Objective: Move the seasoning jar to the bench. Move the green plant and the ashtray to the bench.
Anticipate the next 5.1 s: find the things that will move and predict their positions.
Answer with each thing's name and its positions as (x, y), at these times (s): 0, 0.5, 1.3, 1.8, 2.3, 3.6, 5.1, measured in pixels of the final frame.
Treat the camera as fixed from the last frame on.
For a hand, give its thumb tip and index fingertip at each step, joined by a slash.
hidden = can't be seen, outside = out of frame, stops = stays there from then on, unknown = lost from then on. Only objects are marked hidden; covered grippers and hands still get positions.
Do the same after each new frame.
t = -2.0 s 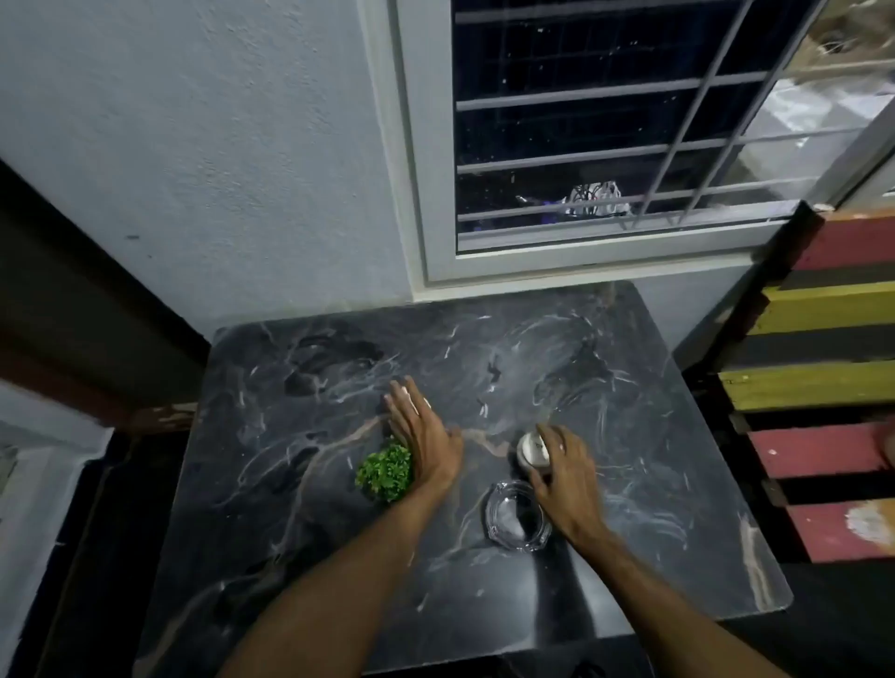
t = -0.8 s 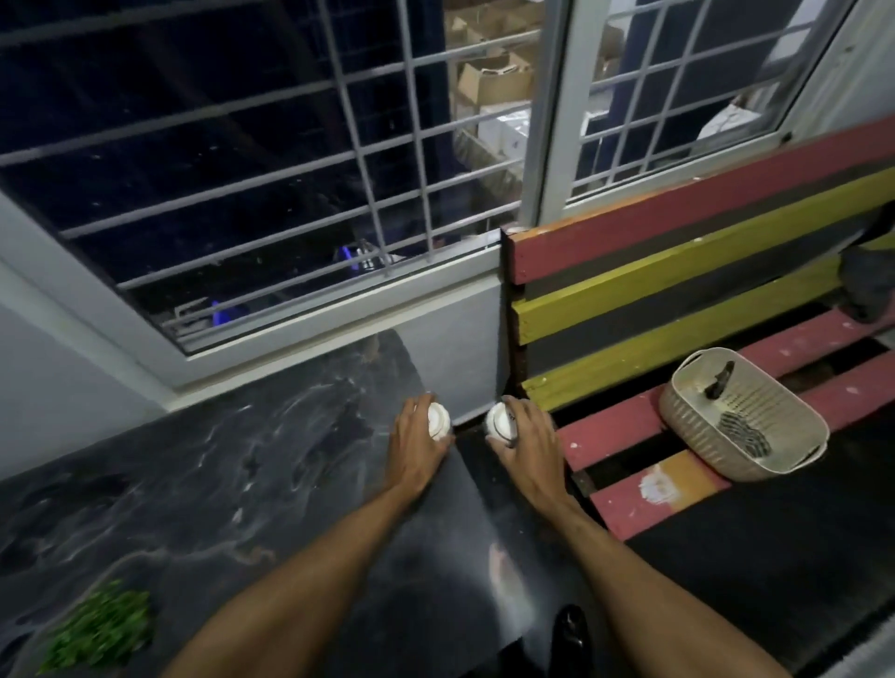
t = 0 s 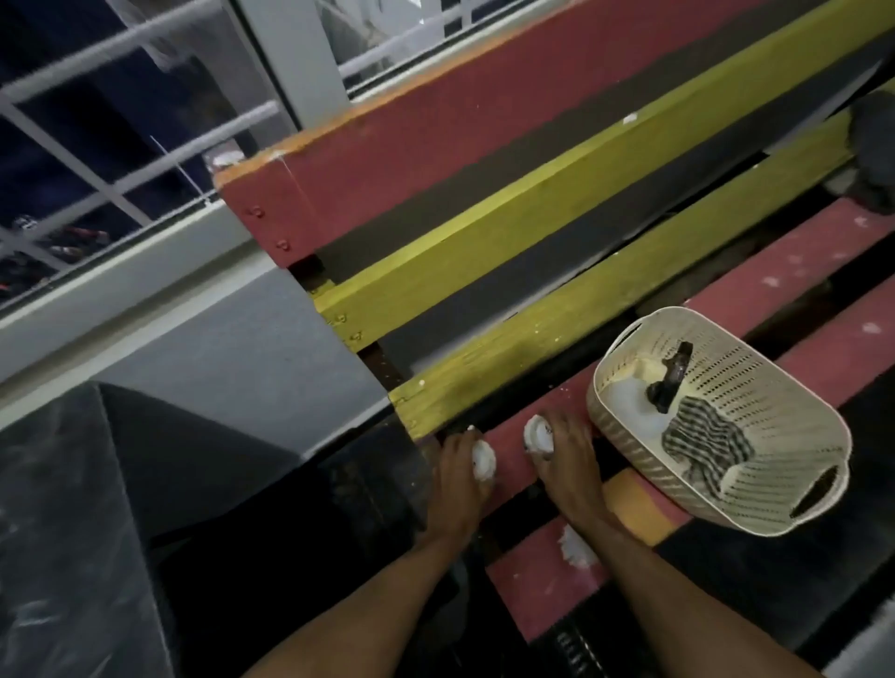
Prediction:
small green potted plant: outside outside outside outside outside outside (545, 608)
clear glass ashtray: outside outside outside outside outside (590, 670) (606, 565)
left hand: (493, 477)/(477, 435) (504, 492)/(487, 446) outside/(80, 657) outside outside outside outside/(505, 578)
right hand: (532, 455)/(538, 416) (526, 462)/(532, 416) outside/(145, 629) outside outside outside (649, 621)/(658, 578)

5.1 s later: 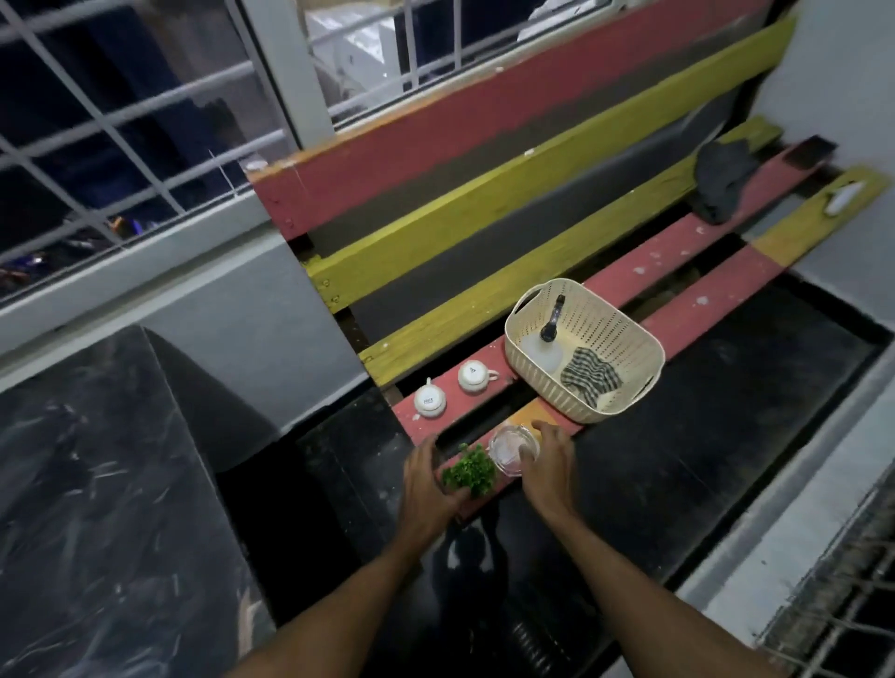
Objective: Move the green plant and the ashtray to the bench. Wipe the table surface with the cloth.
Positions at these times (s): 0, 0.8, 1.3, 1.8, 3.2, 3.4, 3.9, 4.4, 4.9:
white spray bottle with black nozzle: (545, 340) (546, 334) (540, 340) (538, 307) outside outside outside outside outside
checkered cloth: (590, 376) (587, 363) (582, 378) (579, 339) outside outside outside (63, 478) (120, 432)
left hand: (482, 486)/(438, 432) (557, 345)/(539, 308) (556, 326)/(552, 327) (549, 286)/(541, 278) outside outside outside outside outside
right hand: (525, 449)/(531, 426) (593, 365)/(600, 342) (571, 380)/(572, 365) (587, 334)/(577, 325) outside outside outside (14, 505)/(4, 497) (82, 489)/(65, 455)

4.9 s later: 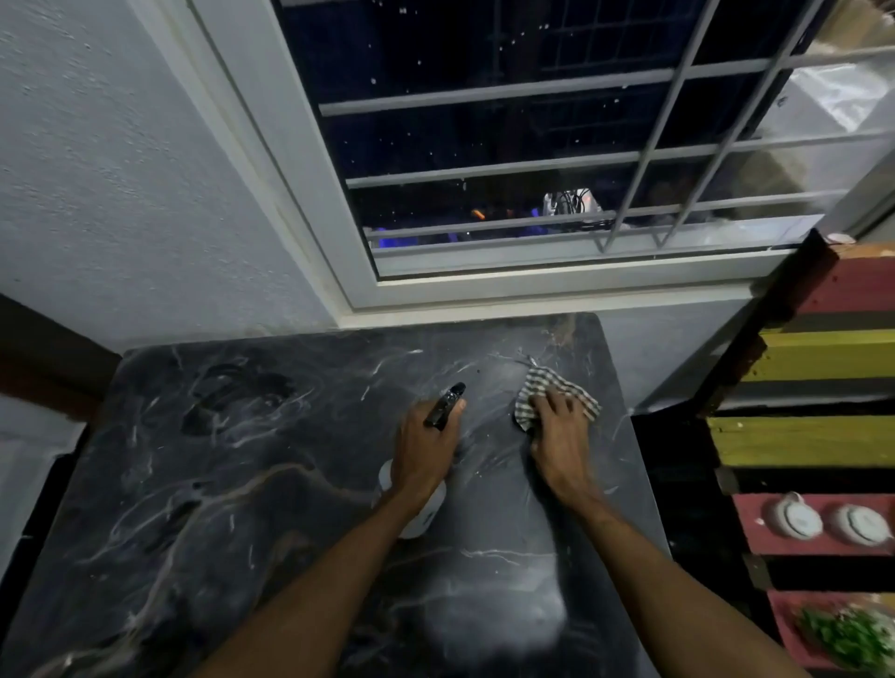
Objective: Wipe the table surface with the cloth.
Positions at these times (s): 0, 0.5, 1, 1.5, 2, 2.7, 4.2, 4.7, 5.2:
white spray bottle with black nozzle: (422, 471) (403, 464) (330, 484) (196, 509) (89, 502) (30, 487) (433, 492) (419, 442) (274, 445)
checkered cloth: (554, 398) (520, 356) (395, 412) (353, 372) (199, 417) (159, 360) (553, 397) (540, 335) (395, 344)
left hand: (457, 402)/(457, 420) (429, 393)/(430, 416) (352, 408)/(355, 430) (221, 424)/(221, 449) (106, 415)/(123, 434) (41, 407)/(51, 429) (473, 412)/(458, 447) (449, 370)/(446, 397) (294, 365)/(295, 394)
right hand: (542, 440)/(537, 404) (518, 388)/(503, 356) (393, 429)/(376, 415) (341, 406)/(340, 386) (212, 443)/(192, 423) (163, 385)/(155, 366) (551, 444)/(533, 403) (525, 367)/(510, 335) (388, 378)/(377, 355)

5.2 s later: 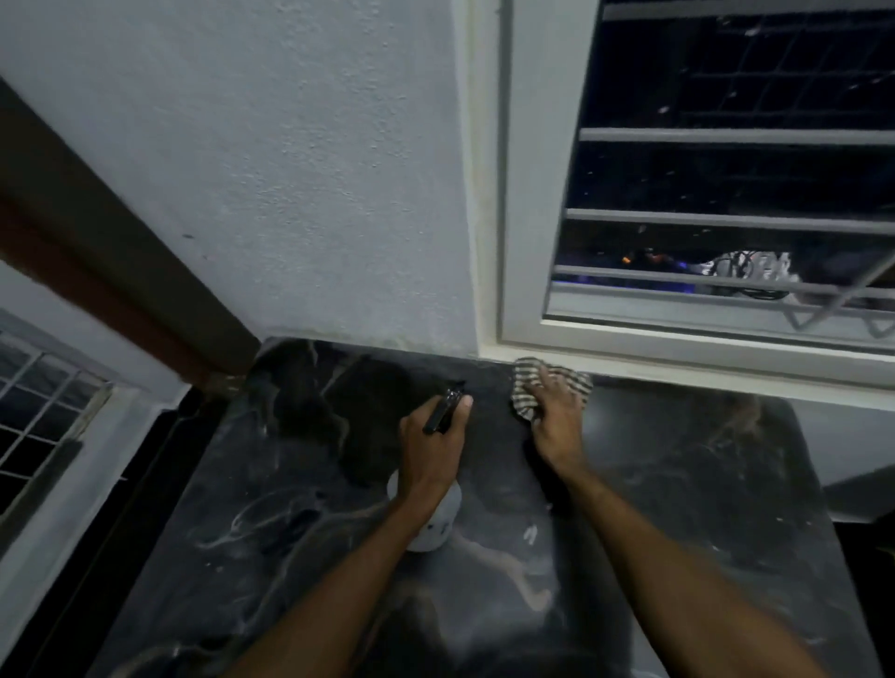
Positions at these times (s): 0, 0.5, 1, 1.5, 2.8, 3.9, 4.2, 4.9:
white spray bottle with black nozzle: (431, 482) (268, 459) (198, 455) (164, 524) (664, 656) outside outside outside
checkered cloth: (548, 389) (400, 375) (307, 360) (280, 440) (714, 507) (805, 520) (759, 579) (354, 592)
left hand: (462, 397)/(459, 430) (306, 379)/(300, 402) (228, 376)/(232, 394) (194, 430)/(205, 446) (703, 542)/(697, 581) (706, 553)/(712, 603) (634, 666)/outside (249, 666)/outside
right hand: (537, 426)/(521, 395) (389, 405)/(381, 380) (296, 394)/(287, 368) (281, 467)/(266, 447) (734, 550)/(691, 504) (797, 570)/(758, 519) (745, 641)/(709, 578) (362, 637)/(342, 601)

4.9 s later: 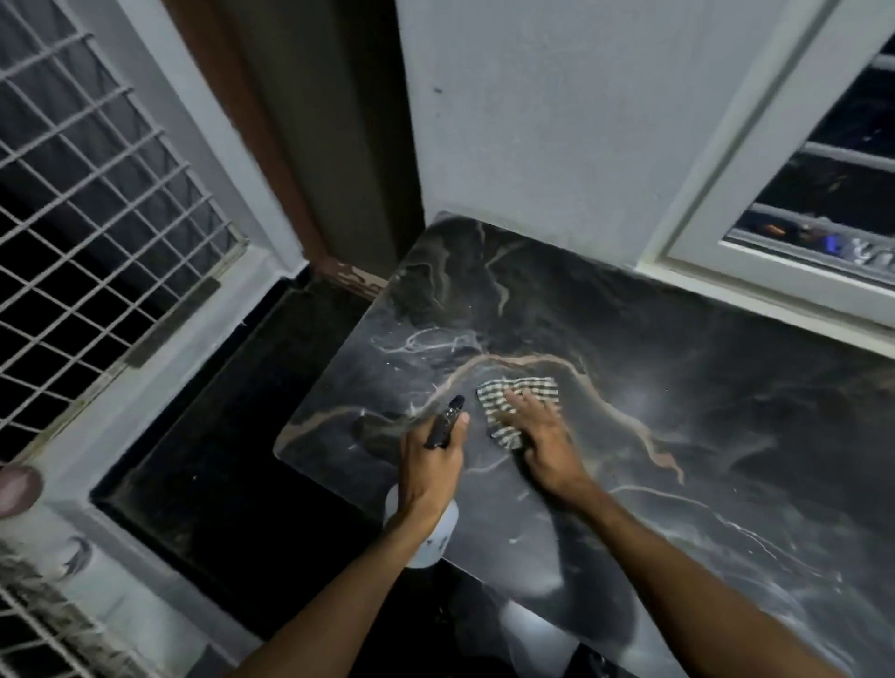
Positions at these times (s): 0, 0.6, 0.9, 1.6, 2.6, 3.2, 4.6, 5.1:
white spray bottle with black nozzle: (427, 499) (338, 474) (291, 484) (291, 584) (491, 655) (351, 560) outside outside
checkered cloth: (517, 408) (421, 363) (388, 329) (340, 419) (596, 447) (441, 371) outside (770, 527)
left hand: (462, 414)/(456, 445) (362, 384)/(363, 418) (312, 398)/(317, 427) (299, 484)/(309, 516) (498, 535)/(501, 579) (359, 457)/(366, 485) outside (696, 621)/(661, 651)
right hand: (522, 439)/(502, 415) (434, 396)/(408, 377) (400, 358)/(379, 342) (344, 451)/(320, 442) (603, 491)/(567, 456) (441, 411)/(419, 386) outside/(878, 666) (744, 565)/(725, 515)

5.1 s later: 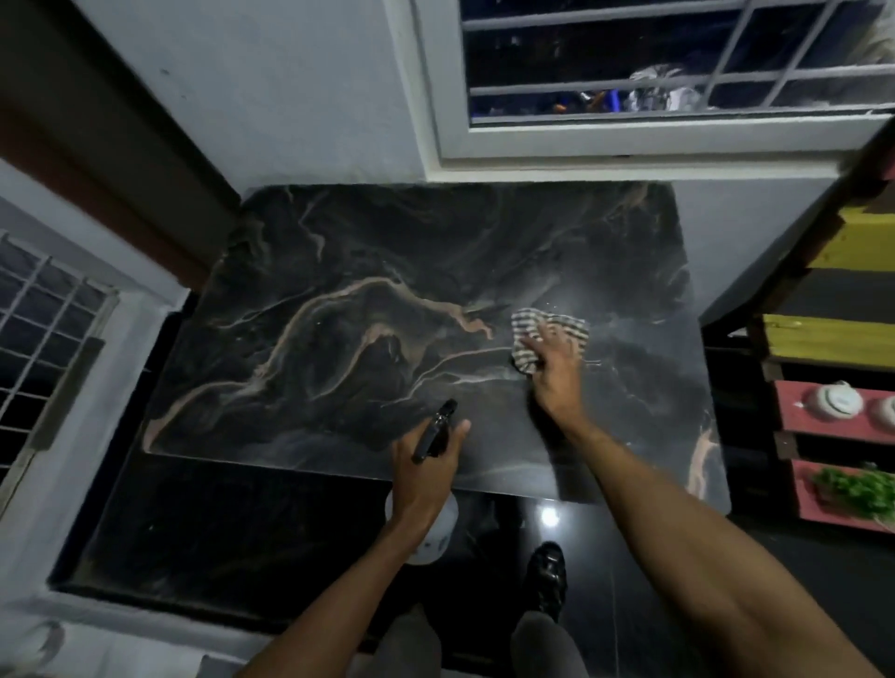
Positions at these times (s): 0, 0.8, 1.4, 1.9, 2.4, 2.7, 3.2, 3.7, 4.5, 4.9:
white spray bottle with black nozzle: (425, 503) (241, 533) (414, 568) (505, 549) (506, 532) (495, 523) (565, 501) (537, 405) (476, 315) (530, 303)
checkered cloth: (548, 340) (368, 431) (642, 456) (702, 447) (607, 421) (580, 428) (690, 431) (678, 372) (619, 254) (641, 236)
left hand: (462, 418)/(450, 452) (280, 453)/(269, 478) (482, 507)/(474, 503) (568, 490)/(543, 513) (558, 460)/(531, 488) (539, 446)/(524, 472) (616, 426)/(595, 457) (586, 344)/(565, 369) (519, 258)/(501, 282) (571, 247)/(560, 264)
right hand: (536, 376)/(520, 346) (362, 480)/(342, 432) (622, 511)/(611, 454) (680, 480)/(662, 441) (606, 455)/(588, 420) (594, 472)/(564, 428) (674, 475)/(652, 429) (660, 399)/(646, 368) (608, 279)/(595, 258) (639, 257)/(621, 243)

